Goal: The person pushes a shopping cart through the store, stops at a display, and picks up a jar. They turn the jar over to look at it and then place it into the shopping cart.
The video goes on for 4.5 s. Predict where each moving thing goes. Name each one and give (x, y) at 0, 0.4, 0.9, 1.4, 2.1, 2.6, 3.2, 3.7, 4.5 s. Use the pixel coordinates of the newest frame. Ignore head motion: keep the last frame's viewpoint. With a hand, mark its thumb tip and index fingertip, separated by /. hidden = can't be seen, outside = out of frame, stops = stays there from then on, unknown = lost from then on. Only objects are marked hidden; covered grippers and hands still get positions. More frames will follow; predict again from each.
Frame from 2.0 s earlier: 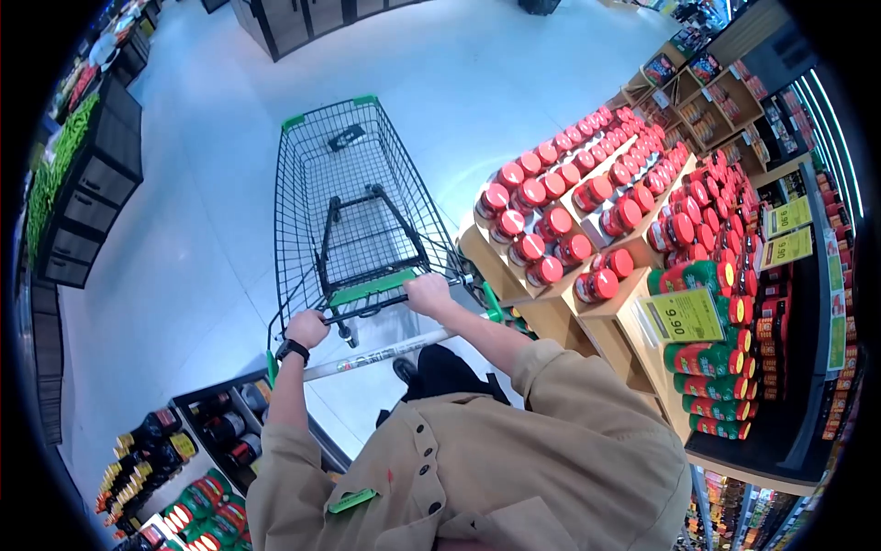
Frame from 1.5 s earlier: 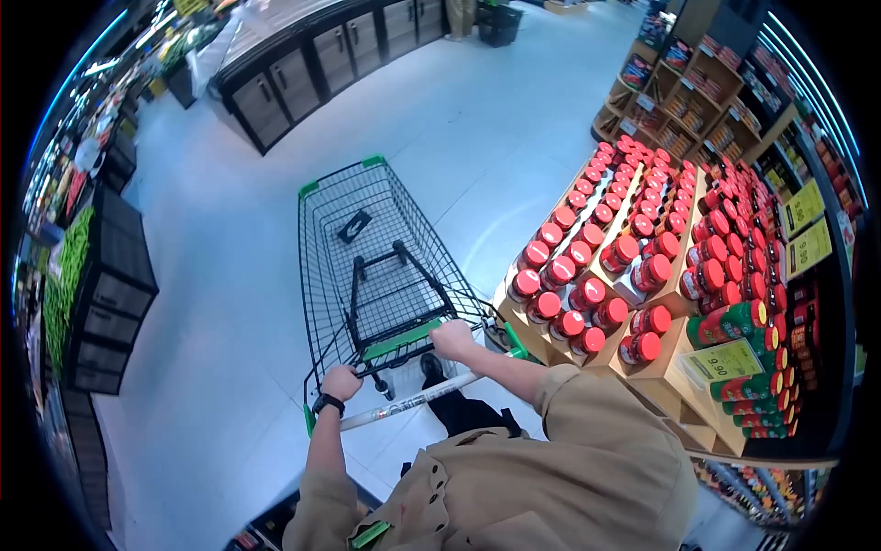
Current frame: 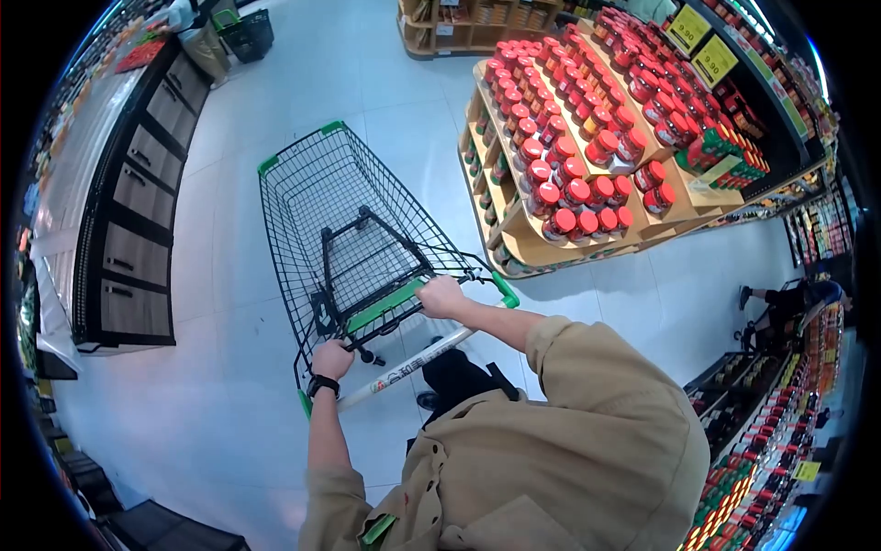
black wire shopping cart with green trim: (361, 248) (342, 211) (320, 168) (306, 144) (309, 129) (335, 115) (355, 98) (350, 85) (337, 89)
left hand: (350, 351)/(346, 350) (310, 305)/(309, 304) (280, 249)/(280, 252) (265, 209)/(266, 211) (250, 174)/(253, 176) (268, 146)/(268, 148) (284, 122)/(284, 125) (287, 106)/(288, 109) (280, 100)/(280, 101)
right hand: (425, 307)/(429, 300) (387, 279)/(393, 271) (356, 228)/(358, 224) (332, 199)/(339, 196) (299, 192)/(304, 193) (303, 171)/(308, 172) (317, 151)/(319, 151) (310, 133)/(313, 133) (281, 127)/(283, 131)

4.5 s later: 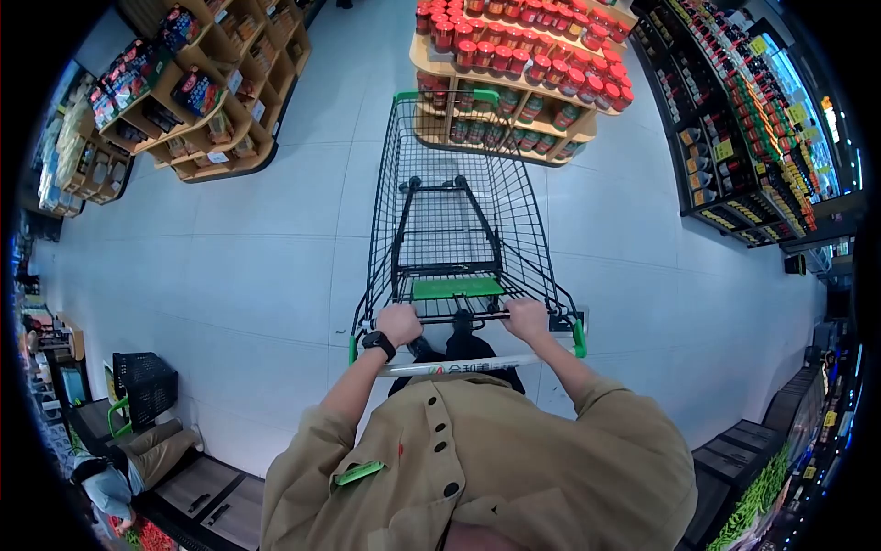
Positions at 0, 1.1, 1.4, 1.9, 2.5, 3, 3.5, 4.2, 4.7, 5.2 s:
black wire shopping cart with green trim: (452, 220) (532, 238) (530, 231) (536, 196) (537, 176) (515, 164) (515, 153) (513, 127) (498, 114) (492, 112)
left hand: (418, 321)/(410, 323) (453, 265)/(456, 256) (458, 244)/(462, 217) (457, 181)/(468, 160) (452, 137)/(458, 126) (425, 117)/(411, 115) (418, 101)/(416, 101) (402, 89)/(407, 89) (394, 73)/(399, 72) (378, 68)/(389, 68)
right hand: (499, 315)/(509, 312) (514, 323)/(524, 327) (509, 297)/(516, 301) (506, 247)/(511, 252) (491, 203)/(498, 212) (463, 179)/(470, 191) (459, 176)/(465, 180) (434, 113)/(447, 118) (413, 96)/(405, 108) (405, 94)/(396, 105)

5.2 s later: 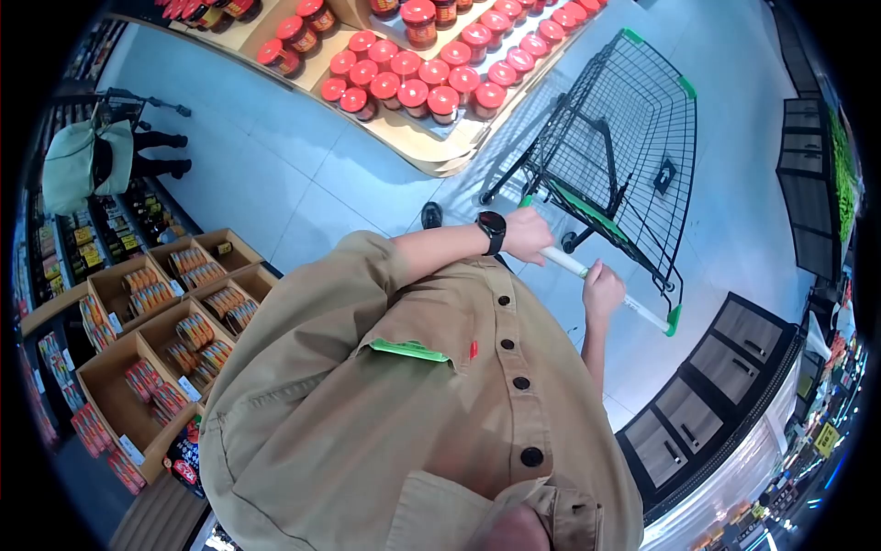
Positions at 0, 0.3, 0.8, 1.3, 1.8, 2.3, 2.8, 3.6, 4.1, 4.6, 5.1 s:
red-lidded chili sauce jar: (443, 105) (443, 105) (443, 105) (443, 105) (447, 101) (448, 104) (455, 112) (461, 74) (479, 102) (591, 225) (627, 284)
left hand: (540, 265)/(536, 245) (548, 268)/(538, 248) (548, 265)/(538, 247) (469, 150)/(465, 143) (444, 110)/(434, 89) (453, 114)/(432, 95) (465, 112)/(444, 101) (437, 26)/(468, 41) (477, 126)/(505, 92) (599, 278)/(623, 208) (633, 316)/(658, 267)
right hand: (598, 263)/(596, 275) (599, 264)/(597, 276) (597, 262)/(595, 270) (489, 145)/(498, 141) (439, 123)/(463, 101) (442, 114)/(457, 100) (451, 118)/(457, 106) (429, 92)/(455, 71) (434, 132)/(465, 103) (558, 222)/(589, 201) (605, 271)/(627, 257)

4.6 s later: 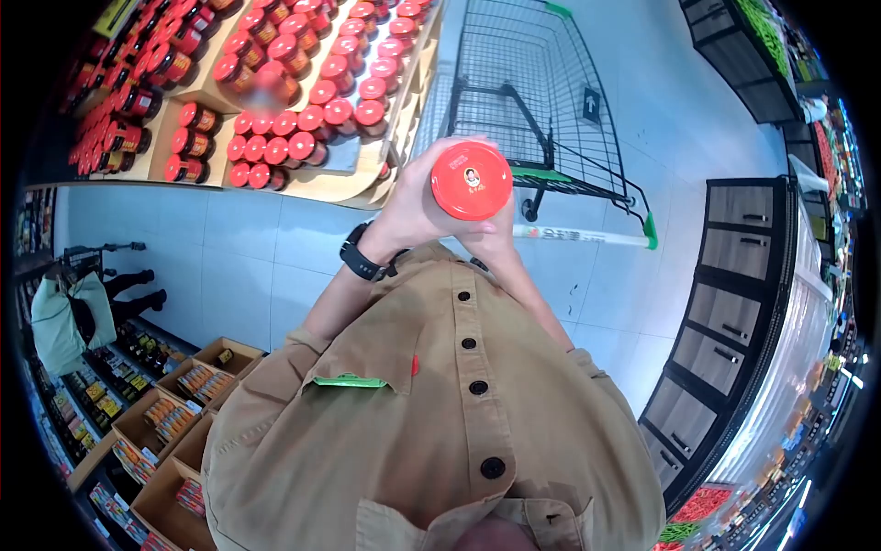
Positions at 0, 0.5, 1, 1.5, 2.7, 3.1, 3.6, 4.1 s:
red-lidded chili sauce jar: (469, 183) (552, 222) (486, 178) (447, 161) (542, 157) (543, 156) (536, 156) (532, 127)
left hand: (495, 231)/(485, 148) (573, 251)/(568, 187) (498, 204)/(500, 138) (457, 178)/(449, 122) (558, 173)/(557, 123) (559, 172)/(558, 123) (545, 137)/(562, 122) (544, 102)/(544, 95)
right hand: (439, 198)/(459, 162) (520, 220)/(539, 194) (456, 174)/(479, 146) (418, 167)/(439, 129) (508, 155)/(533, 129) (508, 155)/(534, 127) (545, 181)/(502, 149) (532, 153)/(515, 129)

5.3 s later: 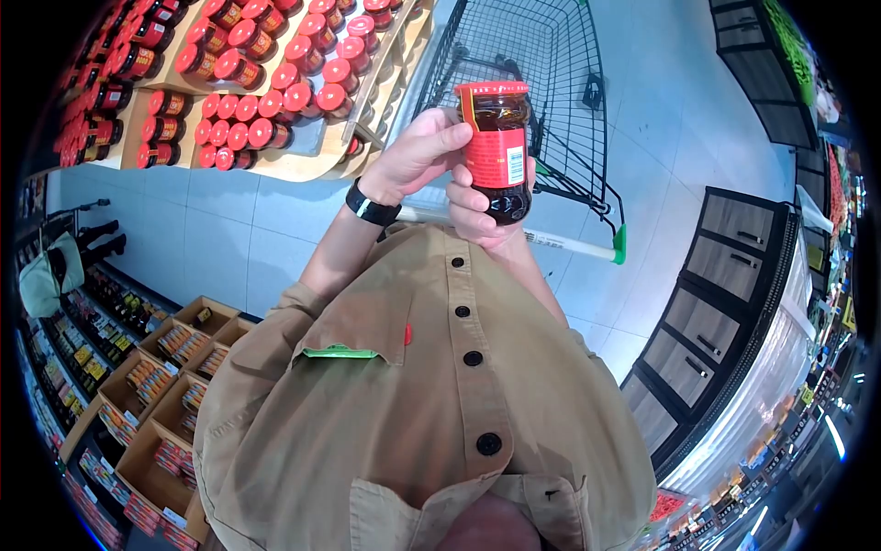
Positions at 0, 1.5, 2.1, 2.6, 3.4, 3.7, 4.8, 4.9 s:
black wire shopping cart with green trim: (537, 96) (537, 96) (537, 96) (537, 96) (510, 90) (511, 71) (515, 36) (515, 33)
red-lidded chili sauce jar: (496, 152) (469, 115) (452, 118) (440, 121) (451, 39) stops
left hand: (465, 121)/(494, 127) (476, 125)/(470, 105) (465, 113)/(461, 114) (478, 86)/(472, 76) (423, 80)/(422, 59) (424, 59)/(424, 46) (434, 12)/(432, 11) (435, 8)/(432, 7)
right hand: (540, 160)/(464, 177) (468, 108)/(479, 100) (433, 122)/(438, 109) (447, 140)/(450, 123) (596, 141)/(601, 146) (596, 118)/(604, 123) (597, 66)/(605, 72) (596, 63)/(604, 69)

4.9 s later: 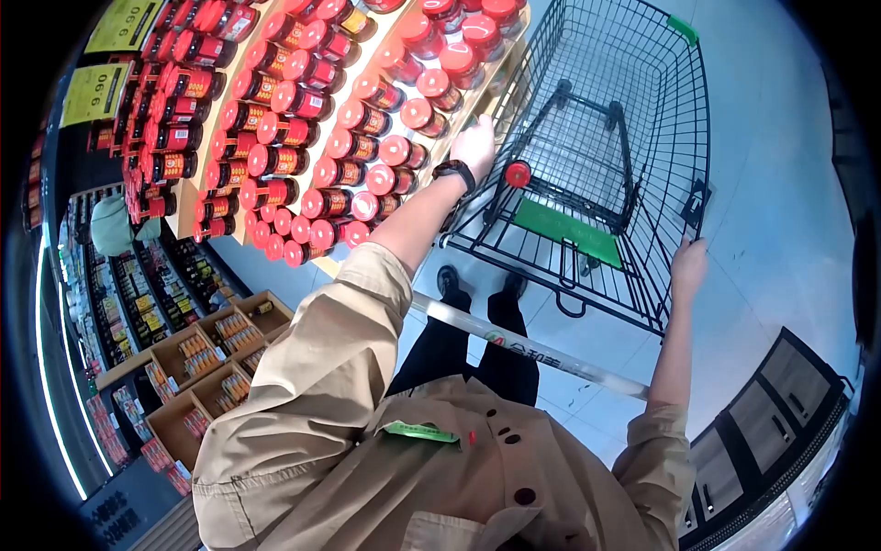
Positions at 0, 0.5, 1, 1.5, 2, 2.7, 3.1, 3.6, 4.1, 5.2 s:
black wire shopping cart with green trim: (595, 168) (596, 157) (606, 145) (608, 134) (614, 123) (615, 99) (594, 85) (608, 90) (609, 89) (615, 100)
left hand: (484, 135)/(482, 130) (483, 122)/(482, 116) (490, 99)/(489, 104) (495, 93)/(493, 91) (500, 83)/(498, 77) (515, 135)/(512, 135) (494, 158)/(489, 158) (509, 161)/(504, 156) (502, 162)/(499, 151) (497, 159)/(494, 152)
right hand: (684, 237)/(692, 246) (686, 219)/(694, 231) (688, 206)/(695, 216) (690, 191)/(698, 202) (695, 180)/(702, 188) (698, 161)/(706, 170) (631, 126)/(649, 108) (517, 163)/(532, 152) (525, 162)/(534, 150) (530, 163)/(533, 149)

